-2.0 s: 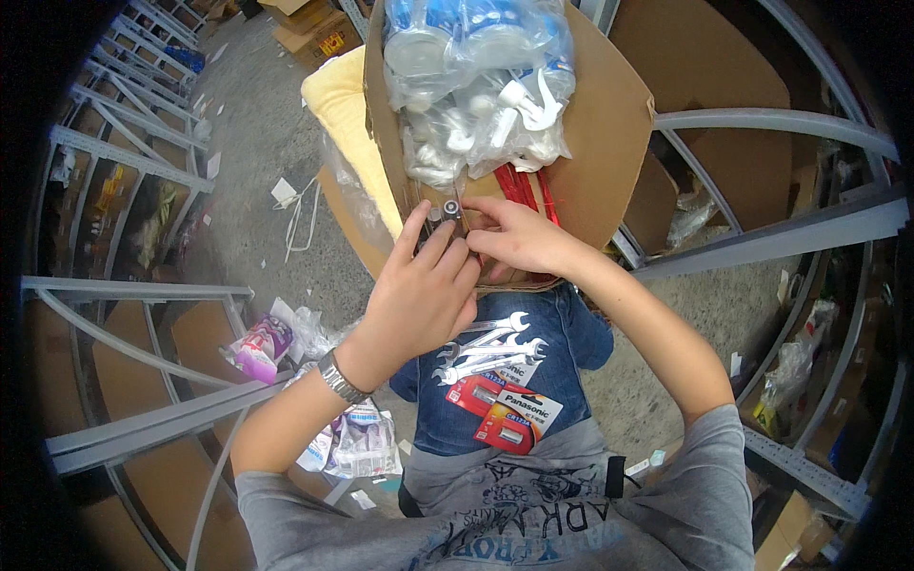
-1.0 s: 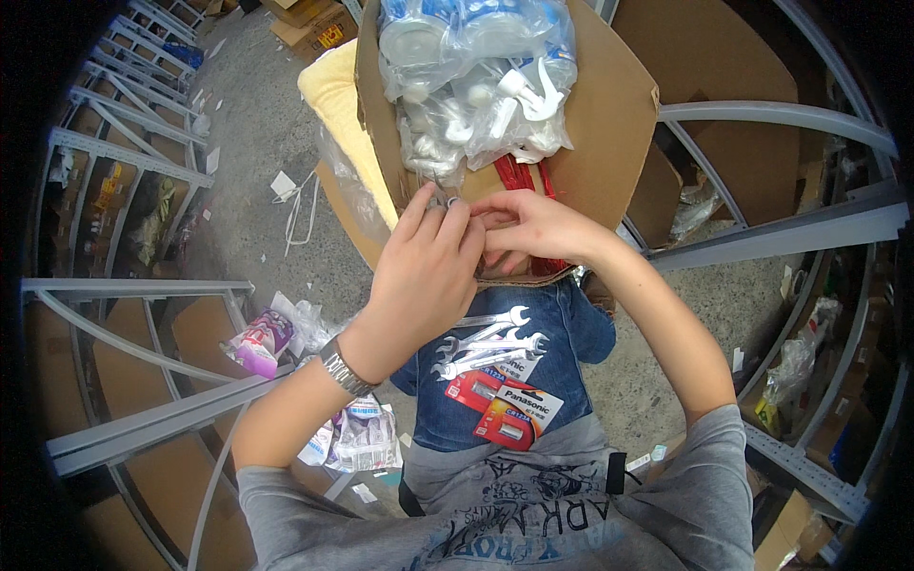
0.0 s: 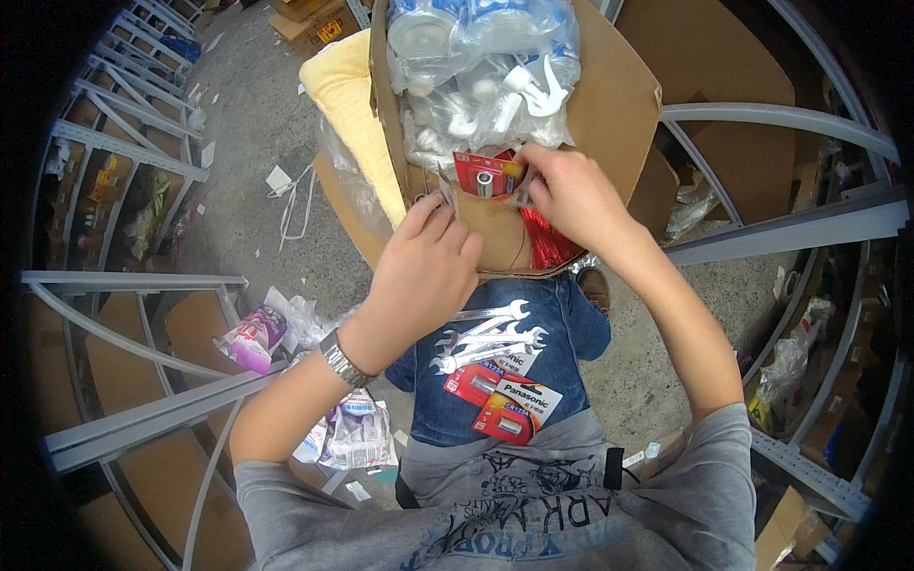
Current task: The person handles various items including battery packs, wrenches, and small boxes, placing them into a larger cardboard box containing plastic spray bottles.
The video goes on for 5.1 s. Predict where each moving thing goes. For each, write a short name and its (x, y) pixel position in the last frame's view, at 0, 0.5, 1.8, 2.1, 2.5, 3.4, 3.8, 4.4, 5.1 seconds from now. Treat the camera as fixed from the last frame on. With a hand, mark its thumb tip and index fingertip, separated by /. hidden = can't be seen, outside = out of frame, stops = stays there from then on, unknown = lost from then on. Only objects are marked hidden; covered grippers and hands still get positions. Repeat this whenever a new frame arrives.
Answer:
red Panasonic battery pack: (486, 176) (462, 217) (441, 198) stops
red Panasonic battery pack: (516, 411) (516, 411) (516, 411) (516, 411) (509, 424) (498, 223) (497, 233) (518, 211) (495, 209)
left hand: (465, 269)/(468, 242) (458, 273)/(467, 255) (503, 290)/(465, 245) (504, 291)/(462, 250) (501, 296)/(462, 255) stops
right hand: (532, 185)/(523, 170) (468, 195)/(456, 178) (457, 200)/(446, 203) (515, 228)/(526, 199) (539, 426)/(540, 409) (493, 171)/(489, 171) (482, 245)/(487, 177) (512, 147)/(508, 137) (492, 219)/(474, 167)

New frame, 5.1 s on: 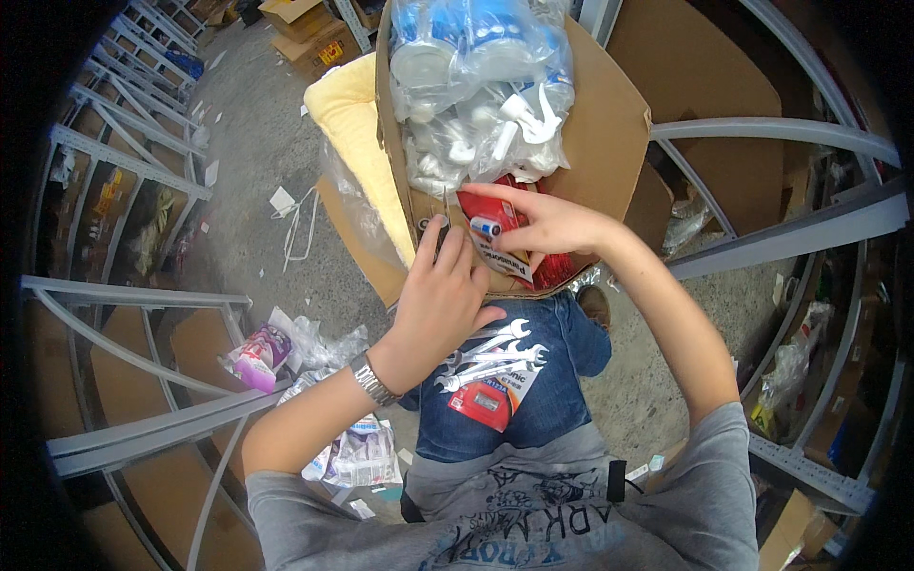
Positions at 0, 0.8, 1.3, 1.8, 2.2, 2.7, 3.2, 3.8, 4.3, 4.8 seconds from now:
red Panasonic battery pack: (496, 233) (457, 226) stops
red Panasonic battery pack: (493, 395) (493, 395) (493, 395) (490, 403) (519, 414) (499, 231) (491, 233) (502, 239) (474, 224) (473, 223)
left hand: (497, 313)/(467, 272) (498, 310)/(489, 265) (498, 306)/(473, 269) (499, 305)/(474, 270) (495, 306)/(477, 270) (490, 307)/(473, 270) (490, 308)/(477, 273) stops
right hand: (493, 242)/(475, 191) (472, 232)/(464, 223) (520, 249)/(519, 236) (511, 432)/(490, 419) (543, 429)/(521, 420) (512, 248)/(500, 242) (514, 250)/(503, 243) (490, 202)/(494, 188) (480, 212)/(468, 213) (484, 373)/(471, 349)

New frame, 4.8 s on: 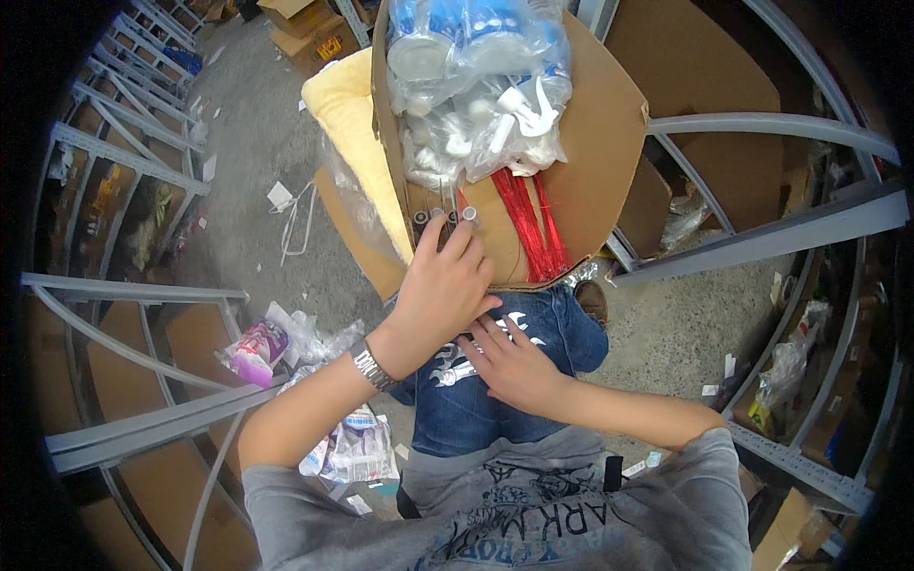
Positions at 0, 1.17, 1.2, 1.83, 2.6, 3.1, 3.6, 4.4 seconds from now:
red Panasonic battery pack: (438, 217) (444, 213) (446, 212) (445, 215) (444, 218) (440, 217) (444, 216) (471, 233)
red Panasonic battery pack: (454, 218) (461, 213) (461, 213) (461, 214) (459, 217) (456, 217) (460, 214) (494, 231)
red Panasonic battery pack: (468, 217) (471, 214) (472, 214) (470, 216) (468, 217) (468, 217) (472, 215) (524, 225)
red Panasonic battery pack: (421, 220) (424, 216) (424, 217) (422, 220) (422, 220) (422, 220) (422, 221) (446, 239)
bunch of silver wrenches: (483, 351) (553, 237) (548, 233) (501, 231) (503, 239) (500, 236) (498, 216) hidden
left hand: (490, 304)/(476, 265) (494, 303)/(476, 270) (494, 301)/(476, 268) (498, 300)/(481, 268) (495, 303)/(478, 267) (490, 300)/(478, 267) (490, 299)/(484, 264) (471, 337)/(494, 321)
right hand: (479, 367)/(466, 343) (543, 249)/(545, 223) (534, 238)/(538, 213) (486, 236)/(501, 200) (493, 233)/(506, 206) (494, 238)/(497, 221) (497, 226)/(485, 198) (525, 207)/(528, 210)

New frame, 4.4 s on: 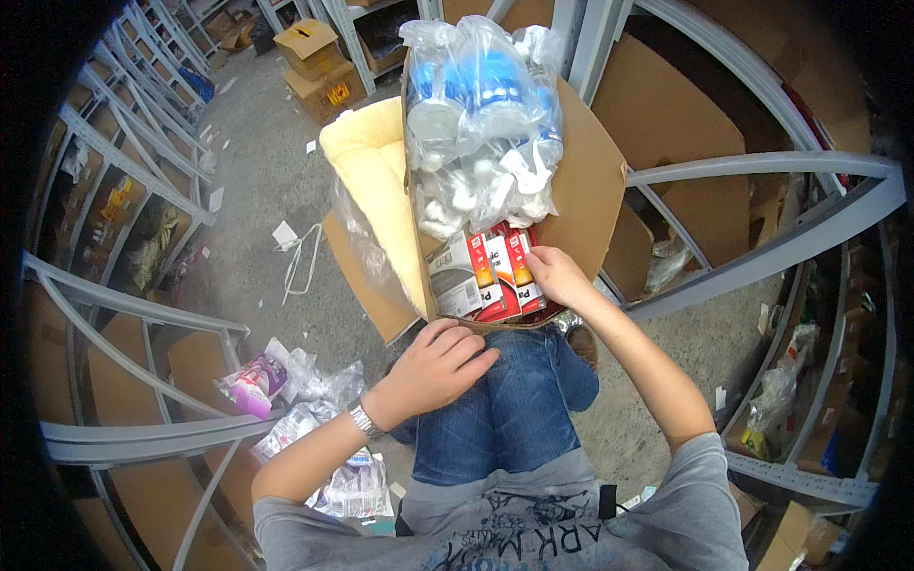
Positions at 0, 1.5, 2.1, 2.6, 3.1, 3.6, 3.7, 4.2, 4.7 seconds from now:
red Panasonic battery pack: (473, 278) (441, 265) (460, 249) hidden hidden hidden (447, 277) stops
red Panasonic battery pack: (494, 277) (454, 261) (474, 248) (471, 275) (464, 283) (466, 290) (464, 290) (464, 275) (464, 275)
red Panasonic battery pack: (521, 271) (471, 257) (486, 258) (490, 270) (481, 274) stops
red Panasonic battery pack: (454, 281) (432, 267) (451, 246) hidden hidden hidden (432, 277) stops
left hand: (475, 369)/(496, 353) (453, 316)/(463, 288) (460, 296)/(473, 245) (457, 264)/(441, 228) (444, 244)/(425, 241) (480, 233)/(481, 193) (456, 233)/(461, 193) (371, 237)/(367, 209) (414, 161)/(408, 136)
right hand: (522, 254)/(524, 258) (451, 273)/(458, 243) (479, 255)/(477, 239) (482, 259)/(479, 246) (479, 261)/(472, 249) (467, 277)/(471, 254) (463, 283)/(469, 256) (473, 277)/(475, 250) (457, 285)/(468, 249)

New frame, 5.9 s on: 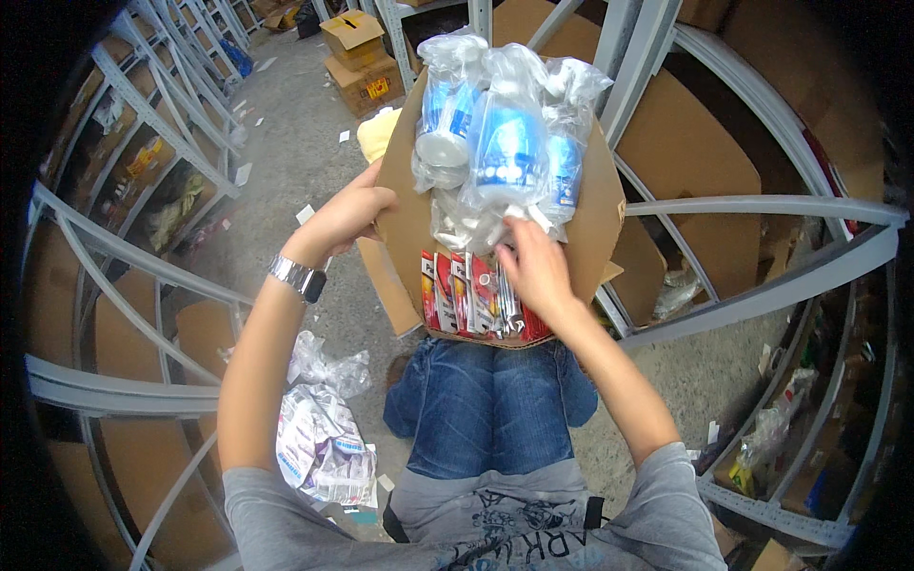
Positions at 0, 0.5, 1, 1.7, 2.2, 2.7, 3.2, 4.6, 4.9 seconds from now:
bagged blue spray bottle: (508, 143) (503, 109) (498, 103) (499, 95) (502, 102) (494, 108) stops
bagged blue spray bottle: (563, 167) (563, 134) (563, 134) (563, 134) (563, 134) (553, 169) (554, 129) (551, 116) (520, 119)
right hand: (499, 251)/(508, 228) (502, 160)/(528, 173) (510, 155)/(525, 120) (510, 144)/(497, 91) (515, 155)/(508, 95) (533, 245)/(545, 183) (565, 185)/(550, 157) (578, 172)/(557, 130) (546, 193)/(527, 152)

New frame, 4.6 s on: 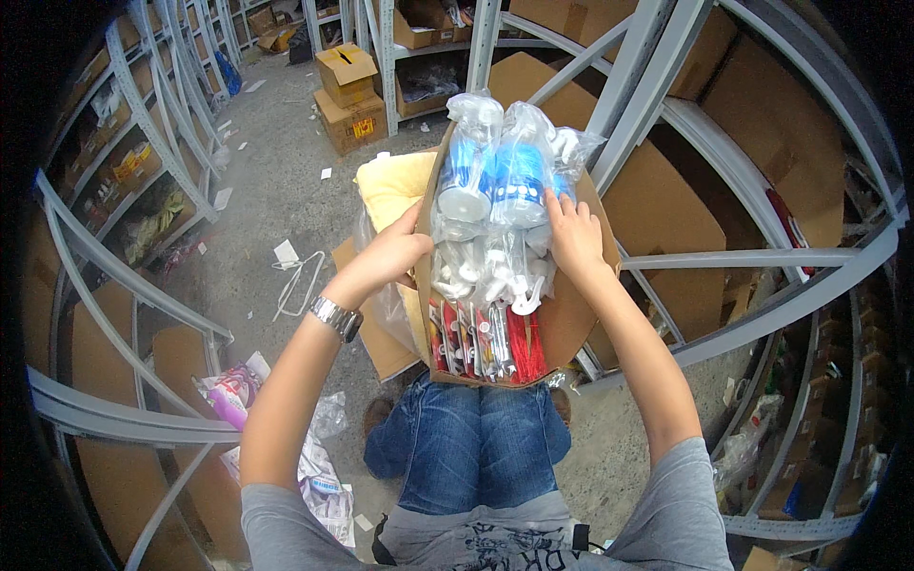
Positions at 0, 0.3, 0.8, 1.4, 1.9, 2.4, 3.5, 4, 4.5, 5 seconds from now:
bagged blue spray bottle: (520, 174) (520, 174) (520, 174) (520, 174) (520, 174) (520, 174) (516, 163) (517, 165) (517, 168) (515, 156)
right hand: (566, 231)/(551, 192) (541, 250)/(529, 213) (501, 278)/(498, 272) (505, 305)/(499, 291) (524, 296)/(526, 299) (525, 299)/(530, 297) (512, 213)/(511, 154) (513, 226)/(504, 176) (513, 233)/(505, 188) (527, 223)/(512, 174)

